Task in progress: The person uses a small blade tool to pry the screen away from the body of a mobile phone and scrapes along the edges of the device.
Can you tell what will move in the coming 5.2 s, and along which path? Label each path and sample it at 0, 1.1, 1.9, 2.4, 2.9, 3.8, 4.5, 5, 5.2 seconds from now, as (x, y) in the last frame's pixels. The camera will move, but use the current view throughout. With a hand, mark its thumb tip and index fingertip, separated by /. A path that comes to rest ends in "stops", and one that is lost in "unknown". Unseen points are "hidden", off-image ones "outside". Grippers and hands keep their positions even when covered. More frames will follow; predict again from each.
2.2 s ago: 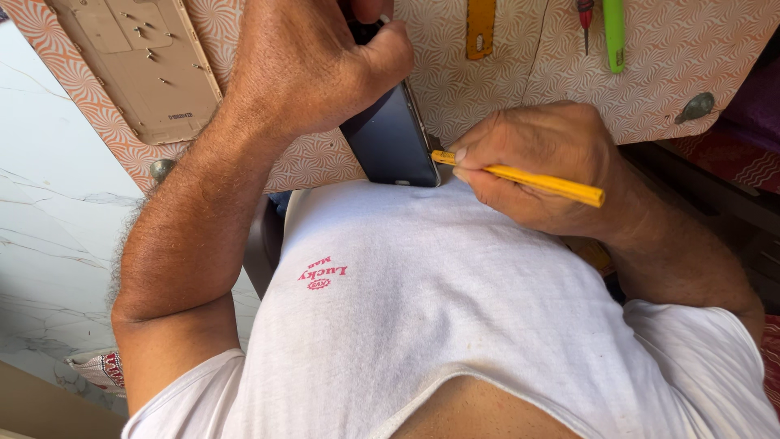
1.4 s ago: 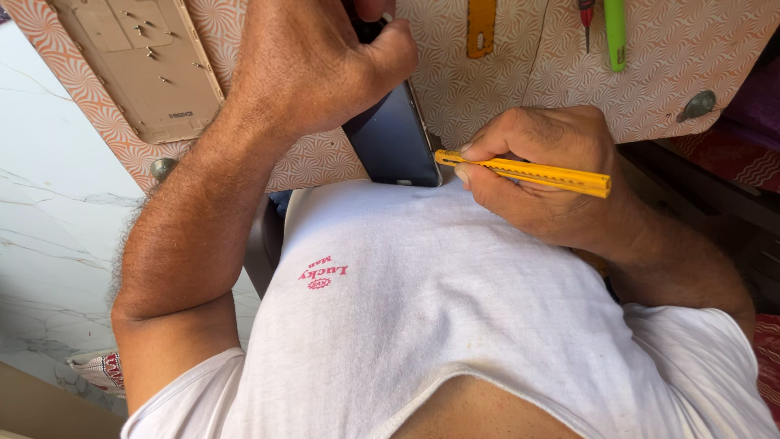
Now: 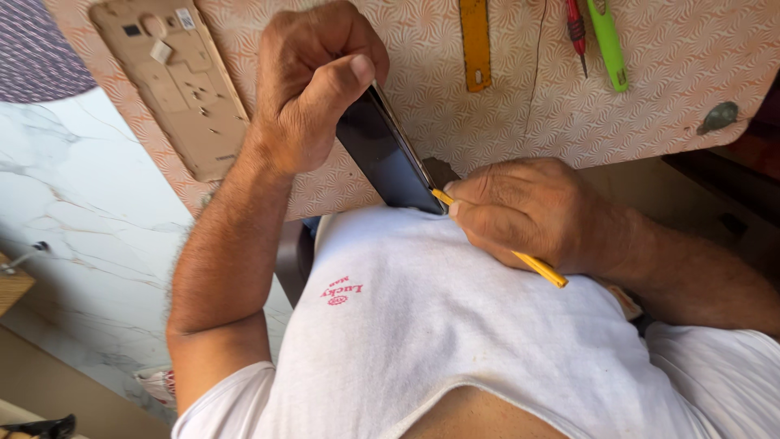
black-screen smartphone with gold frame: (378, 140) (387, 148) (387, 141) (388, 137) (390, 136) stops
yellow utility knife: (500, 238) (503, 240) (520, 211) (527, 198) (533, 197) (530, 199) (536, 198) stops
left hand: (357, 70)/(358, 81) (376, 96)/(342, 88) (380, 86)/(352, 84) (379, 76)/(355, 79) (377, 73)/(357, 73) (388, 74)/(361, 80) (384, 74)/(361, 77) (386, 78)/(358, 81) (391, 76)/(360, 83)
right hand: (462, 222)/(467, 213) (466, 226)/(472, 217) (466, 199)/(481, 189) (468, 192)/(485, 180) (471, 188)/(490, 175) (475, 186)/(489, 178) (477, 185)/(494, 176) (471, 189)/(486, 177) (478, 191)/(491, 178)

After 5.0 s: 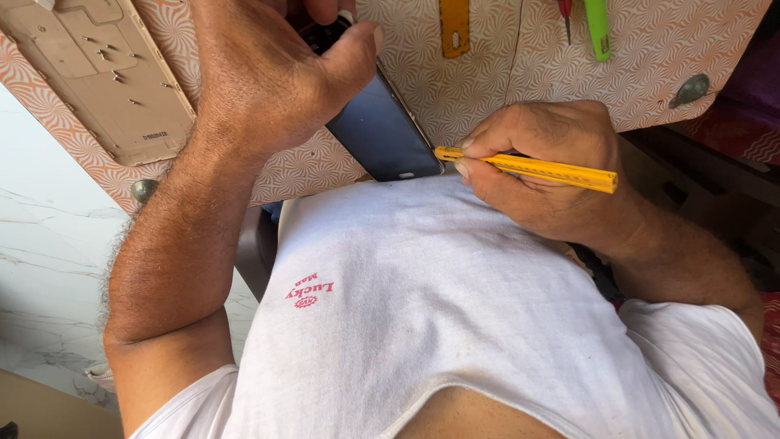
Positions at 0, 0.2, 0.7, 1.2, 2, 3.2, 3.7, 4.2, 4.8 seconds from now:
black-screen smartphone with gold frame: (369, 105) (372, 104) (369, 103) (366, 103) (365, 98) (362, 108) (368, 110) (348, 115) (337, 130)
yellow utility knife: (525, 167) (531, 168) (523, 186) (515, 196) (529, 188) (521, 168) (519, 135) (494, 76) (469, 41)
left hand: (360, 35)/(326, 38) (365, 33)/(329, 41) (361, 32)/(332, 48) (358, 31)/(332, 44) (355, 7)/(338, 30) (357, 29)/(312, 21) (355, 37)/(320, 39) (307, 7)/(315, 30) outside/(310, 28)
right hand: (460, 165)/(477, 152) (468, 167)/(483, 153) (467, 175)/(484, 169) (470, 178)/(478, 173) (470, 171)/(486, 166) (457, 168)/(475, 154) (448, 135)/(467, 120) (410, 78)/(434, 64) (384, 51)/(407, 32)

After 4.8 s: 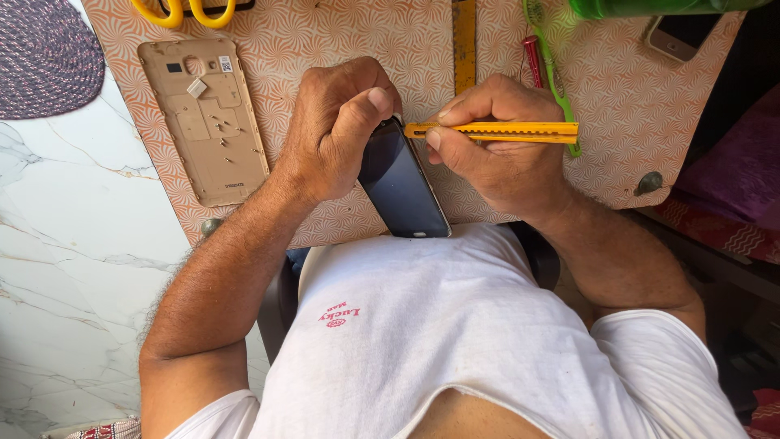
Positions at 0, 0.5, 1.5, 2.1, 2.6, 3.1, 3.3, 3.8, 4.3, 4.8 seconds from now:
black-screen smartphone with gold frame: (397, 180) (399, 179) (413, 181) (408, 171) (389, 168) (390, 145) (389, 138) (385, 138) (389, 151) (377, 162)
yellow utility knife: (491, 132) (492, 125) (490, 87) (490, 99) (475, 96) (495, 80) (491, 80) (494, 86) (492, 98) (482, 106)
left hand: (380, 90)/(384, 116) (383, 101)/(389, 116) (401, 112)/(374, 73) (443, 170)/(343, 94) (418, 187)/(309, 115) (439, 156)/(328, 70) (431, 154)/(320, 65) (436, 156)/(322, 64) (429, 170)/(349, 74) (416, 176)/(328, 124)
right hand: (435, 134)/(452, 124) (436, 122)/(453, 116) (444, 94)/(450, 81) (442, 105)/(446, 93) (431, 103)/(434, 93) (450, 80)/(458, 69) (450, 80)/(460, 67) (454, 86)/(465, 70) (453, 100)/(462, 85) (441, 107)/(448, 95)

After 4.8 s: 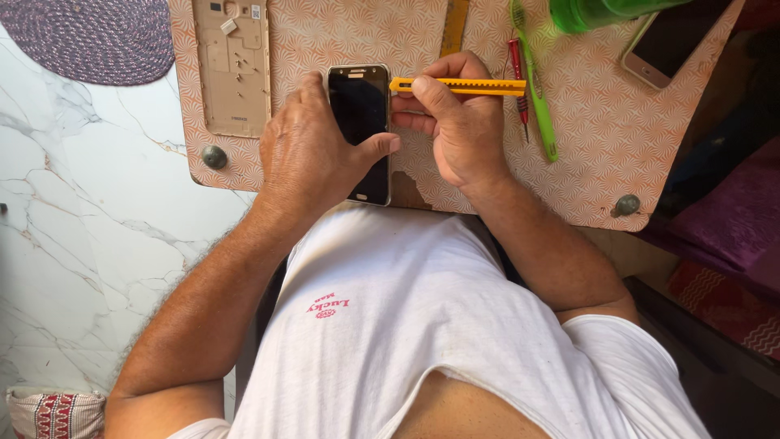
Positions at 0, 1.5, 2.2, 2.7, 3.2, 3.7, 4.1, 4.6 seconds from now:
black-screen smartphone with gold frame: (360, 132) (366, 82) (364, 89) (362, 91) (365, 90) (362, 81) stops
yellow utility knife: (458, 87) (504, 92) (487, 111) (485, 113) (490, 112) (485, 116) (488, 115) (481, 114)
left hand: (393, 147)/(319, 91) (372, 123)/(350, 13) (400, 125)/(351, 21) (409, 127)/(353, 25) (414, 124)/(359, 27) (408, 114)/(361, 20) (409, 111)/(357, 28) (411, 108)/(348, 32)
right hand: (421, 82)/(429, 75) (449, 87)/(465, 80) (435, 102)/(452, 90) (432, 103)/(450, 91) (437, 105)/(455, 92) (433, 109)/(451, 96) (436, 98)/(456, 90) (426, 96)/(450, 88)

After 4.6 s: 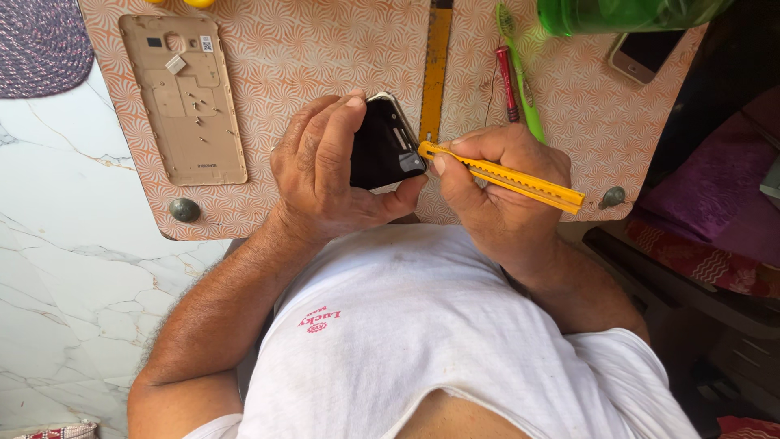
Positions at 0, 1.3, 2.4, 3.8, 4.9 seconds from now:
yellow utility knife: (501, 176) (502, 172) (497, 189) (521, 163) (515, 172)
right hand: (439, 156)/(465, 149) (442, 154)/(466, 148) (457, 168)/(469, 156) (481, 152)/(489, 145) (471, 154)/(487, 149)

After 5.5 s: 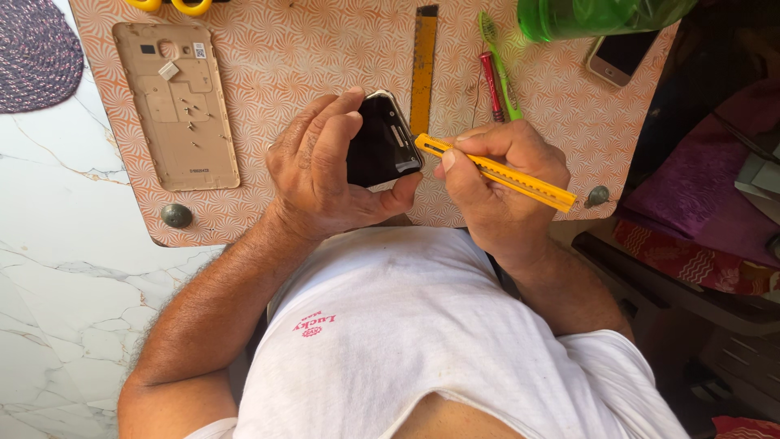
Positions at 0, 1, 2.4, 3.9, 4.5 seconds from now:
yellow utility knife: (495, 172) (492, 174) (486, 174) (494, 159) (491, 151)
right hand: (455, 151)/(466, 146) (446, 154)/(464, 147) (444, 153)/(464, 145) (458, 142)/(470, 139) (455, 133)/(466, 128)

